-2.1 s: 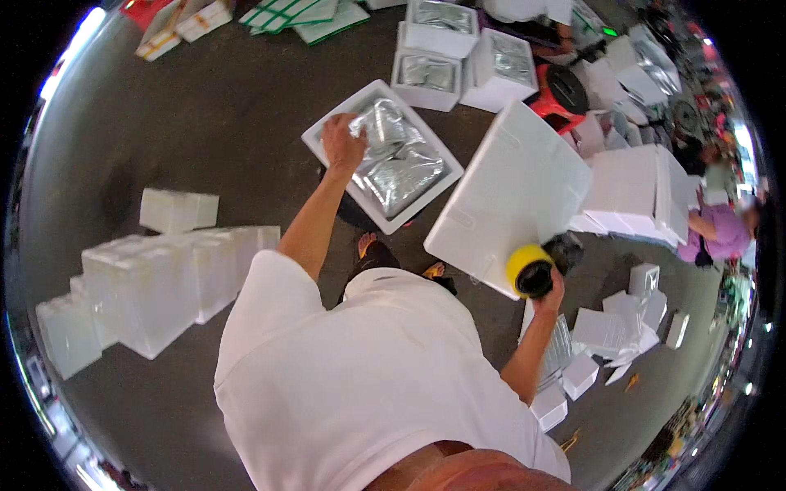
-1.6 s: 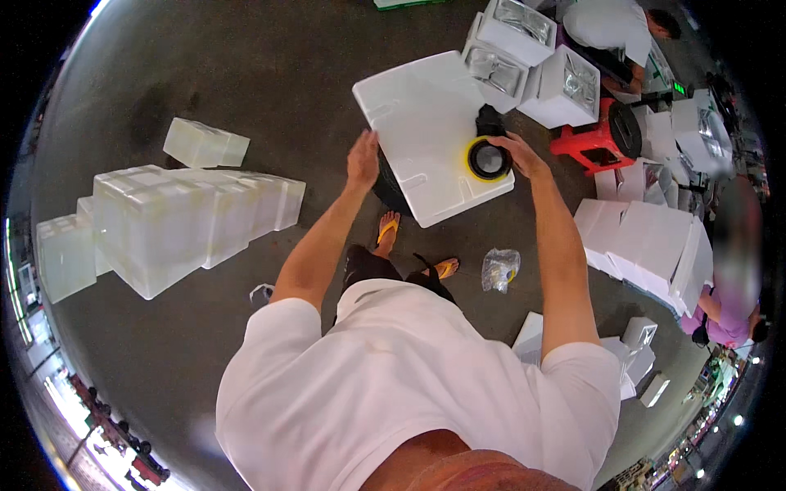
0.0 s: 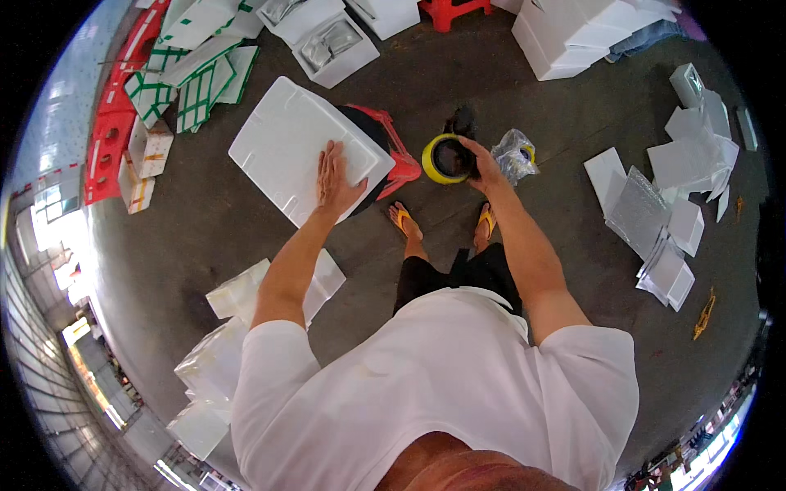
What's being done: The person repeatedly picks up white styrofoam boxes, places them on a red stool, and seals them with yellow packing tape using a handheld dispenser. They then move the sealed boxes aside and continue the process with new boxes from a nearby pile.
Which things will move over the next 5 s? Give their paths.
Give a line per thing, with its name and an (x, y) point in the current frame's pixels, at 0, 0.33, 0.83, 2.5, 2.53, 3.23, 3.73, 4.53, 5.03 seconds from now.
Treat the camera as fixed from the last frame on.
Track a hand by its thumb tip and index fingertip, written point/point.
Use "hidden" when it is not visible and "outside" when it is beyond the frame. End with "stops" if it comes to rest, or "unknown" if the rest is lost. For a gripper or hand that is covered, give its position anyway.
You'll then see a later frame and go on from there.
white styrofoam box: (313, 152) (315, 152) (311, 146) (304, 170) (302, 171) (306, 164) (315, 163) (322, 150) (313, 146)
white styrofoam lid: (307, 150) (309, 149) (302, 147) (292, 168) (290, 171) (294, 165) (305, 164) (311, 149) (305, 149)
yellow tape dispenser: (450, 153) (436, 170) (417, 156) (365, 137) (363, 132) (390, 163) (395, 134) (378, 107) (422, 206)
left hand: (363, 179)/(348, 155) (364, 175)/(353, 142) (369, 174)/(358, 141) (310, 115)/(280, 109) (313, 120)/(281, 110) (357, 210)/(335, 169) (360, 148)/(331, 119) (353, 154)/(335, 131) (327, 122)/(299, 119)
right hand: (461, 137)/(450, 139) (445, 148)/(438, 146) (400, 147)/(390, 136) (358, 116)/(357, 103) (355, 114)/(354, 102) (385, 158)/(375, 143) (385, 116)/(382, 103) (368, 91)/(370, 82) (413, 196)/(406, 181)

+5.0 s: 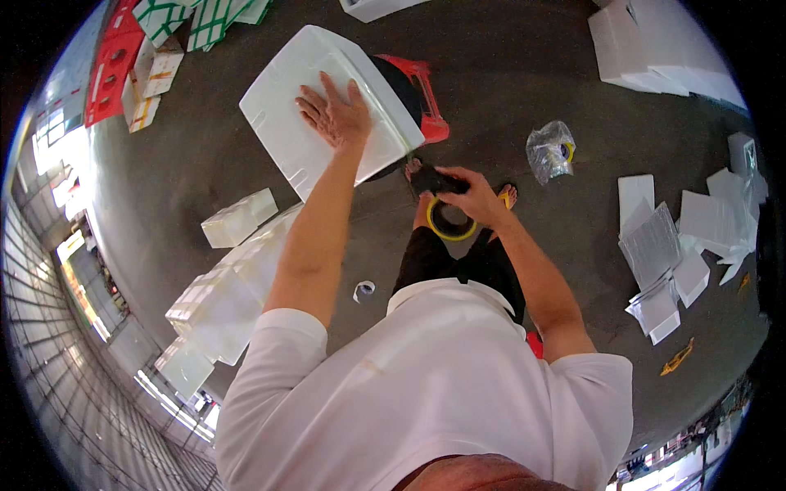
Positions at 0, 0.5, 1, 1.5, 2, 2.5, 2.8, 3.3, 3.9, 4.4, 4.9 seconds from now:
white styrofoam box: (334, 110) (335, 118) (323, 117) (326, 110) (349, 117) (339, 115) (340, 125) (334, 133) (337, 124) stops
white styrofoam lid: (323, 113) (325, 117) (314, 117) (320, 111) (328, 118) (309, 114) (314, 120) (314, 138) (319, 124) stops
yellow tape dispenser: (448, 209) (452, 122) (434, 104) (403, 80) (461, 128) (446, 151) (426, 119) (442, 162) (441, 145) (434, 190) (452, 185)
left hand: (355, 84)/(321, 74) (337, 67)/(306, 71) (341, 79)/(313, 73) (353, 88)/(329, 75) (396, 141)/(384, 92) (366, 67)/(320, 47) (358, 75)/(318, 44) (315, 70)/(273, 69) (349, 61)/(296, 49) (344, 68)/(296, 53) unknown
right hand: (441, 196)/(436, 173) (458, 119)/(472, 112) (448, 85)/(467, 75) (403, 62)/(413, 44) (461, 114)/(462, 98) (437, 141)/(431, 120) (421, 102)/(423, 85) (435, 154)/(430, 134) (437, 129)/(435, 110) (430, 177)/(428, 159) (447, 172)/(442, 153)

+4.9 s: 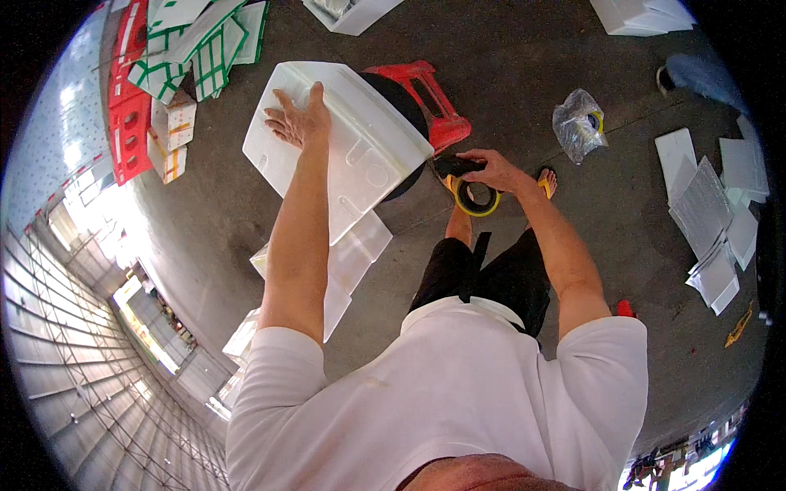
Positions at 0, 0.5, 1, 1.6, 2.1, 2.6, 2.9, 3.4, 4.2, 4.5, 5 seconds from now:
white styrofoam box: (338, 149) (340, 151) (324, 151) (281, 178) (315, 170) (303, 160) (305, 176) (322, 160) (324, 178) (313, 182) (341, 159)
white styrofoam lid: (319, 157) (321, 158) (323, 150) (225, 135) (230, 152) (234, 166) (232, 172) (255, 163) (242, 159) (253, 164) (272, 172)
yellow tape dispenser: (472, 189) (463, 138) (465, 106) (295, 95) (398, 206) (496, 167) (481, 149) (446, 116) (424, 147) (443, 188) (431, 121)
right hand: (463, 177)/(455, 156) (465, 132)/(481, 131) (480, 94)/(474, 92) (298, 68)/(283, 66) (408, 183)/(388, 183) (516, 154)/(517, 134) (488, 130)/(491, 109) (431, 102)/(427, 84) (409, 136)/(404, 117) (431, 180)/(422, 155) (418, 108)/(416, 89)

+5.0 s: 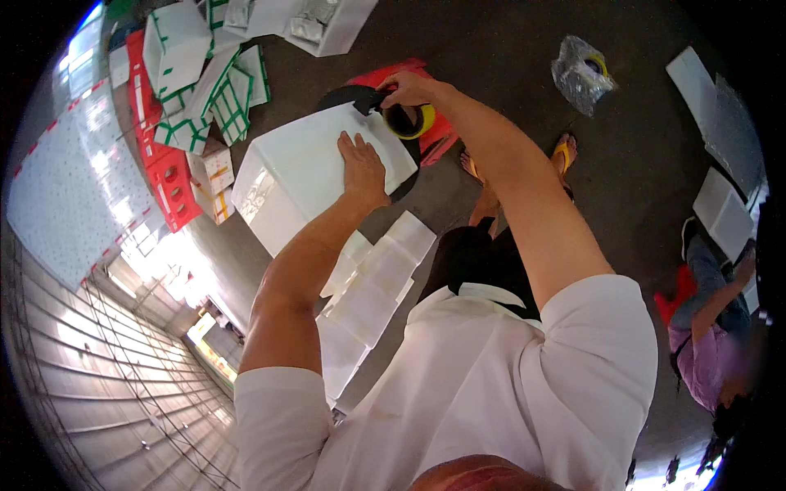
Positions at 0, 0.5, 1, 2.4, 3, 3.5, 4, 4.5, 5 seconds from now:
white styrofoam box: (322, 176) (316, 190) (301, 181) (283, 193) (296, 196) (289, 194) (295, 190) (300, 178) (297, 184)
white styrofoam lid: (264, 203) hidden hidden (231, 214) hidden hidden hidden hidden hidden
yellow tape dispenser: (403, 114) (418, 153) (438, 193) (389, 156) (404, 203) (351, 130) (353, 150) (386, 237) (349, 185)
left hand: (385, 197)/(370, 143) (354, 141)/(334, 114) (244, 146)/(222, 138) (278, 160)/(251, 141) (252, 149)/(239, 146) (337, 235)/(322, 200) (280, 139)/(254, 118) (247, 132)/(230, 131) (230, 141)/(218, 151)
right hand: (384, 106)/(379, 89) (403, 144)/(397, 121) (427, 184)/(417, 162) (364, 157)/(349, 135) (384, 193)/(372, 170) (329, 124)/(325, 107) (335, 129)/(337, 109) (369, 230)/(358, 201) (354, 173)/(382, 146)

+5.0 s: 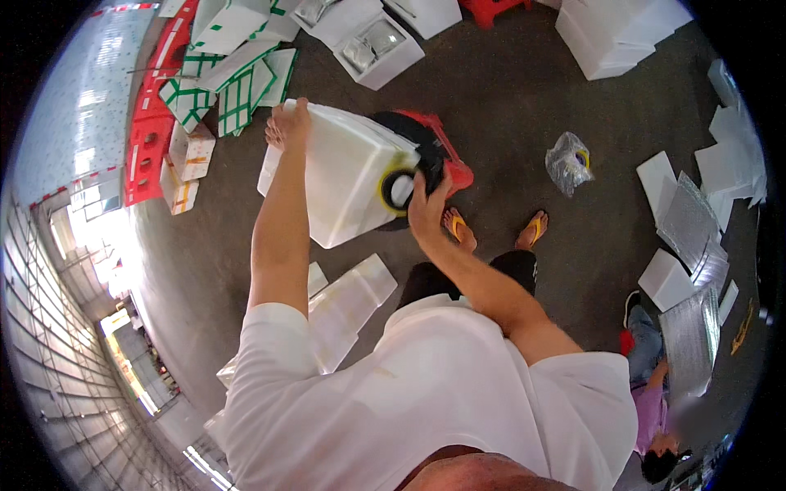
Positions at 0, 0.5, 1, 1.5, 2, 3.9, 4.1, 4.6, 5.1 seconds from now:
white styrofoam box: (340, 169) (337, 160) (304, 188) (362, 159) (387, 163) (384, 179) (388, 166) (371, 171) (371, 169)
yellow tape dispenser: (404, 184) (364, 80) (348, 133) (488, 185) (476, 167) (465, 161) (458, 147) (462, 226) (453, 185)
left hand: (306, 98)/(281, 102) (273, 175)/(297, 167) (267, 220)/(282, 201) (404, 219)/(377, 182) (421, 185)/(430, 162) (401, 127)/(386, 92) (389, 123)/(371, 88) (340, 105)/(308, 95) (324, 103)/(293, 109)
right hand: (418, 175)/(444, 164) (374, 61)/(370, 70) (356, 105)/(340, 114) (498, 171)/(498, 168) (471, 152)/(469, 140) (460, 142)/(457, 129) (445, 149)/(444, 137) (456, 225)/(449, 205) (464, 175)/(481, 173)

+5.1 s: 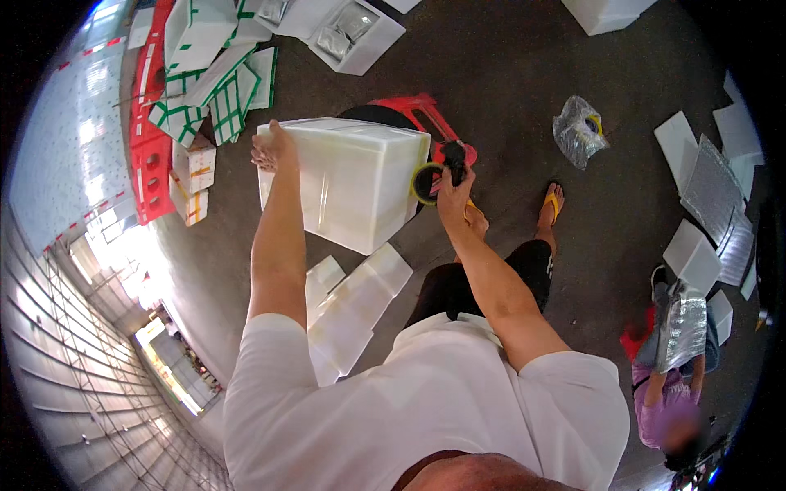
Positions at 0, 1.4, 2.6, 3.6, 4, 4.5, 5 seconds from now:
white styrofoam box: (346, 178) (329, 193) (326, 184) (319, 190) (321, 179) (322, 198) (213, 415)
yellow tape dispenser: (436, 179) (440, 242) (433, 211) (413, 198) (448, 104) (370, 104) (171, 305)
left hand: (280, 124)/(253, 136) (309, 150)/(276, 149) (336, 153)/(289, 146) (295, 137)/(272, 166) (260, 189)/(254, 200) (278, 243)/(297, 244) (216, 457)/(220, 456)
right hand: (446, 167)/(466, 160) (420, 224)/(409, 204) (418, 197)/(408, 177) (424, 171)/(449, 156) (444, 89)/(437, 88) (356, 84)/(359, 85) (143, 309)/(147, 292)

